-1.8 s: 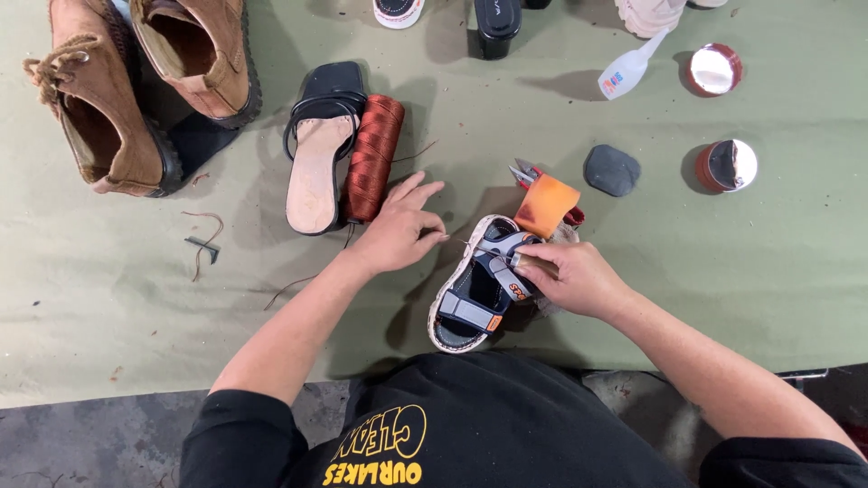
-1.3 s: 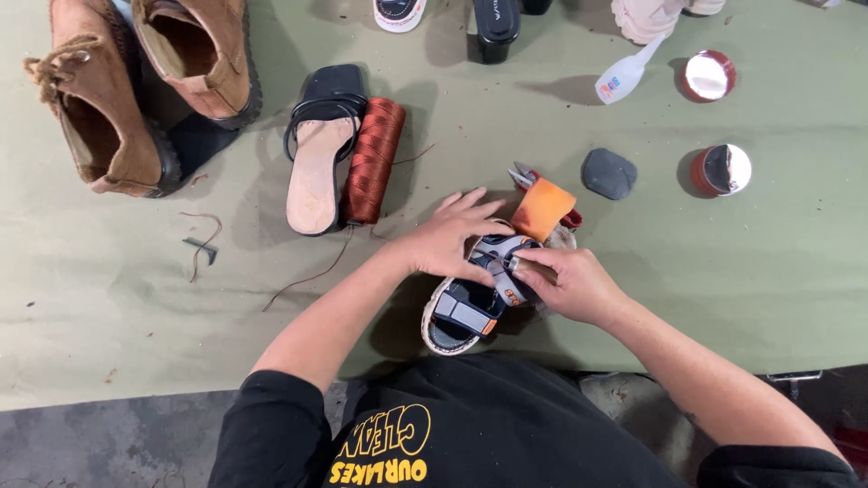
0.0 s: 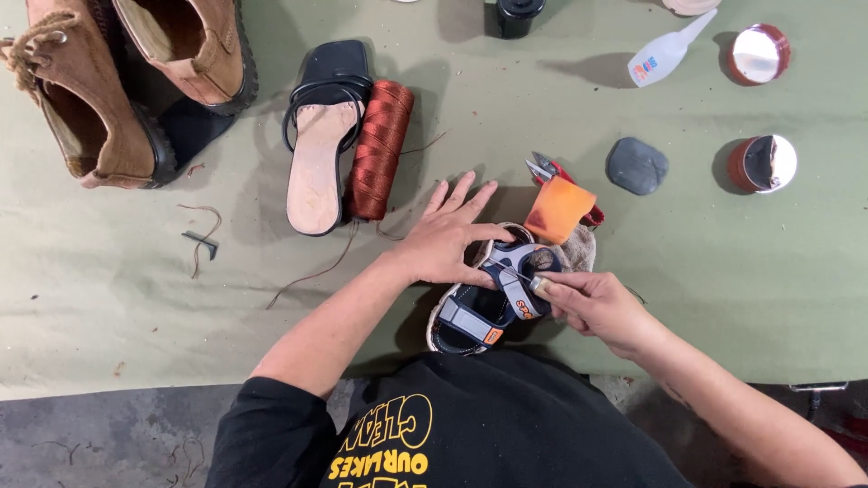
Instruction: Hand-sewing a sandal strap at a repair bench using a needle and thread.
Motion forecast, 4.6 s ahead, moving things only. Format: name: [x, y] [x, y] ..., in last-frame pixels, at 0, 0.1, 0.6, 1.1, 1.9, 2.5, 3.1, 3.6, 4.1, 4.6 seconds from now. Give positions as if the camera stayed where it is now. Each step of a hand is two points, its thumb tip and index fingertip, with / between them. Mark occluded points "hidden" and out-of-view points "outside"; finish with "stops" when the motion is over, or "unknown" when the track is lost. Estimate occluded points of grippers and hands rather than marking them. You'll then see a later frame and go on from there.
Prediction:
grey and navy child's sandal: [486, 293] [484, 292] [487, 291] [491, 291] [493, 295] [492, 293] [489, 296] [487, 295] [480, 294] [468, 296]
wooden-handled sewing awl: [541, 285] [546, 289] [559, 283] [561, 300] [557, 288] [552, 285] [555, 297] [553, 300] [587, 269] [602, 269]
strand of brown thread: [388, 235] [388, 235] [388, 235] [388, 235] [494, 252] [492, 252] [489, 267] [487, 255] [474, 246] [464, 255]
left hand: [493, 289]/[510, 237] [491, 288]/[510, 238] [489, 286]/[509, 225] [481, 275]/[480, 244] [489, 256]/[490, 251] [490, 252]/[489, 252] [483, 267]/[481, 265] [486, 252]/[485, 254] [471, 243]/[470, 248] [463, 248]/[460, 253]
right hand: [550, 288]/[539, 278] [557, 291]/[542, 285] [558, 297]/[556, 272] [576, 306]/[564, 290] [565, 289]/[556, 269] [555, 287]/[552, 266] [560, 296]/[553, 280] [567, 304]/[551, 284] [573, 270]/[577, 245] [473, 257]/[471, 250]

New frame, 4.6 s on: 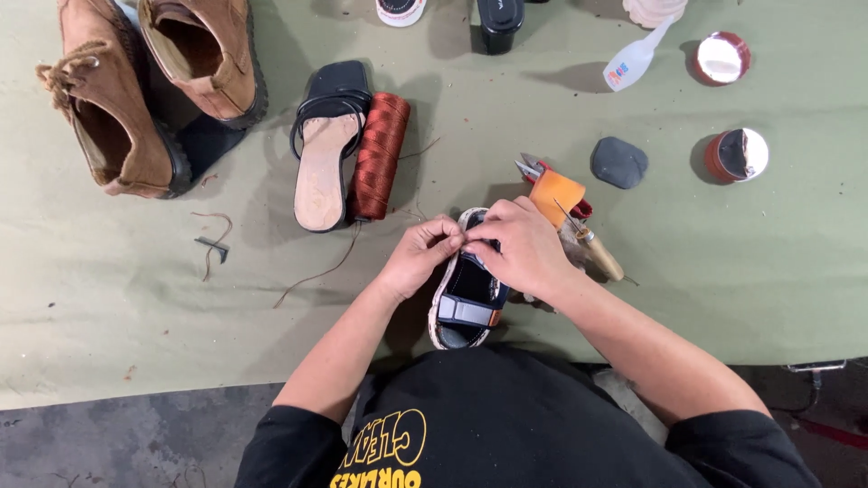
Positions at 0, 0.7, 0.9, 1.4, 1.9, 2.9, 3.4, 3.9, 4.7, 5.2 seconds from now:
strand of brown thread: [464, 240] [469, 237] [470, 238] [451, 245] [461, 234] [467, 234] [466, 233] [462, 225] [496, 223] [466, 232]
left hand: [463, 237]/[460, 243] [463, 239]/[461, 243] [465, 236]/[464, 235] [442, 254]/[447, 251] [452, 234]/[449, 238] [459, 250]/[466, 236] [452, 228]/[458, 225] [475, 198]/[473, 205] [456, 249]/[464, 235] [459, 230]/[462, 229]
right hand: [473, 246]/[470, 240] [485, 235]/[494, 243] [484, 287]/[511, 273] [498, 257]/[497, 266] [480, 236]/[477, 245] [483, 227]/[477, 238] [485, 241]/[482, 251] [449, 246]/[452, 236] [630, 194]/[628, 175] [489, 260]/[494, 246]

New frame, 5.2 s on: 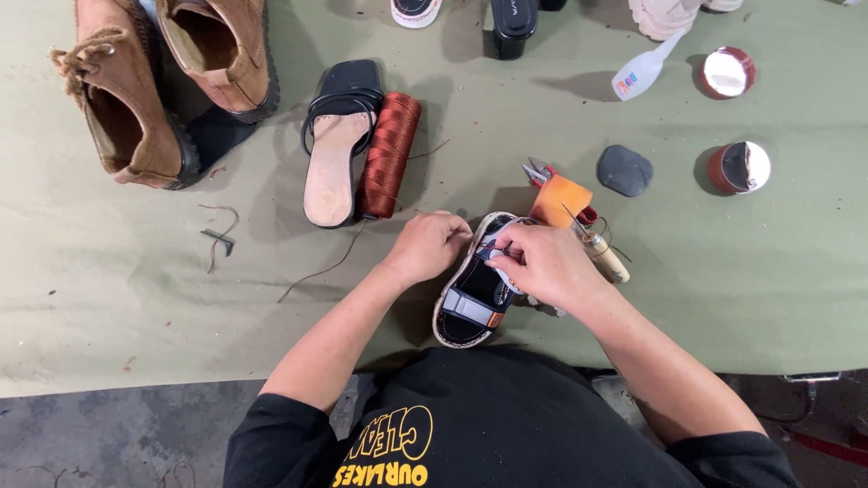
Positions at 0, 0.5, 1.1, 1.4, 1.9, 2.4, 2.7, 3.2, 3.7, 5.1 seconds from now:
wooden-handled sewing awl: [599, 249] [599, 249] [599, 249] [599, 249] [599, 249] [599, 249] [599, 249] [587, 242] [580, 234] [538, 269]
strand of brown thread: [472, 237] [440, 212] [469, 232] [464, 240] [466, 235] [457, 248] [435, 246] [397, 242] [358, 239] [358, 239]
left hand: [466, 235]/[468, 234] [403, 180]/[407, 184] [466, 231]/[459, 253] [460, 241]/[454, 259] [460, 231]/[452, 251] [428, 204]/[441, 224] [451, 209]/[445, 222] [466, 260]/[454, 231] [490, 295]/[475, 250] [502, 321]/[508, 272]
right hand: [495, 265]/[500, 252] [494, 268]/[497, 253] [488, 271]/[491, 255] [494, 273]/[495, 256] [494, 271]/[495, 256] [491, 262]/[497, 264] [501, 259]/[501, 257] [583, 253]/[597, 240] [571, 247]/[578, 222] [539, 280]/[529, 255]

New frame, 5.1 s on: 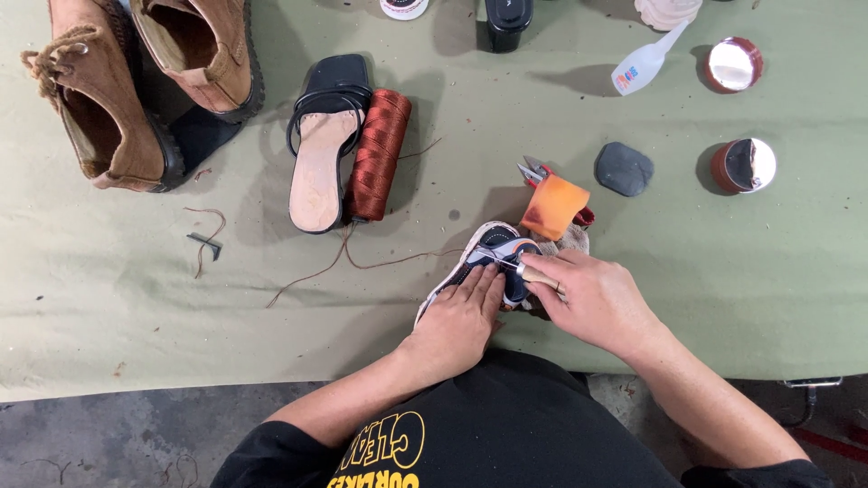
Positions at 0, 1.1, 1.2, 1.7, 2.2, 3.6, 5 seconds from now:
grey and navy child's sandal: [480, 275] [473, 289] stops
wooden-handled sewing awl: [532, 274] [525, 272] [521, 271] [505, 266] [511, 267] [519, 275] [519, 277]
strand of brown thread: [404, 258] [404, 258] [404, 258] [404, 258] [404, 258] [459, 236] [462, 240]
left hand: [495, 325]/[501, 276] [467, 280]/[479, 231] [467, 282]/[481, 232] [468, 282]/[486, 229] [471, 285]/[484, 229] [454, 231]/[452, 228] [459, 239]/[459, 239]
right hand: [531, 286]/[521, 260] [525, 283]/[514, 260] [524, 281]/[510, 258] [509, 280]/[507, 257] [508, 277]/[500, 254] [520, 285]/[509, 260] [515, 286]/[507, 262]

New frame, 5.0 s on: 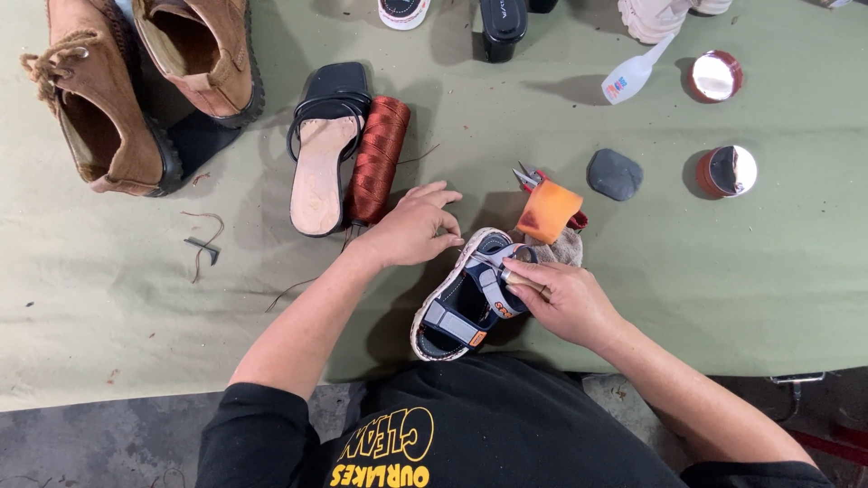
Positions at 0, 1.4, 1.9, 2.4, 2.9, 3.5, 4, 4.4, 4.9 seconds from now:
wooden-handled sewing awl: [517, 278] [521, 279] [522, 288] [528, 286] [543, 300] [540, 285] [534, 286] stops
strand of brown thread: [461, 243] [362, 247] [362, 247] [362, 247] [378, 239] stops
left hand: [458, 242]/[457, 242] [496, 292]/[504, 237] [488, 292]/[499, 238] stops
right hand: [513, 287]/[505, 263] [520, 290]/[514, 266] [528, 301]/[520, 281] [535, 305]/[524, 284] [546, 312]/[538, 285] [540, 298]/[534, 271] [533, 296]/[529, 272] [534, 294]/[528, 272] [541, 300]/[530, 278]

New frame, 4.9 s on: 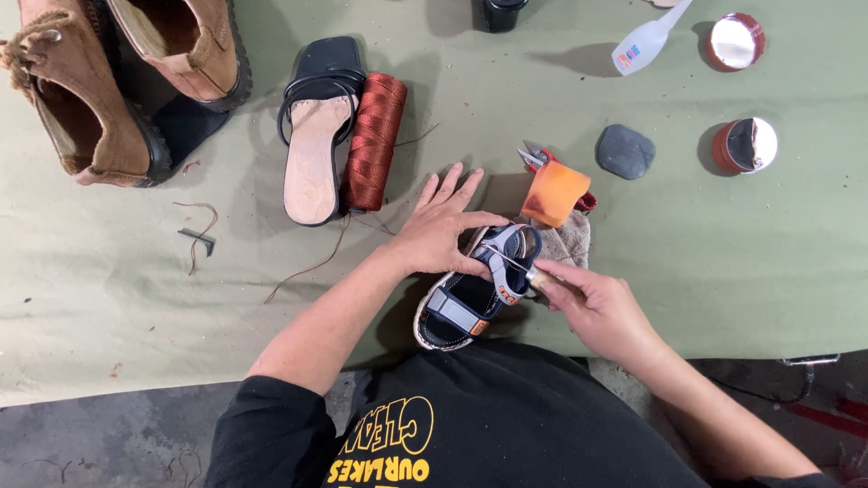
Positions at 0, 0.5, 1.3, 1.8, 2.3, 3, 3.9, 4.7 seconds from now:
wooden-handled sewing awl: [540, 278] [532, 270] [533, 266] [538, 271] [527, 259] [529, 255] [517, 256] [517, 251]
strand of brown thread: [376, 225] [376, 225] [481, 242] stops
left hand: [491, 284]/[504, 222] [471, 254]/[486, 233] [469, 249]/[481, 234] [471, 248]/[480, 235] [470, 249]/[478, 234] [470, 248]/[479, 239] [470, 242]/[470, 238] [468, 250]/[468, 239]
right hand: [547, 287]/[536, 264] [535, 281]/[526, 260] [538, 272]/[537, 259] [535, 276]/[529, 260] [546, 272]/[529, 257] [533, 267]/[530, 261] stops

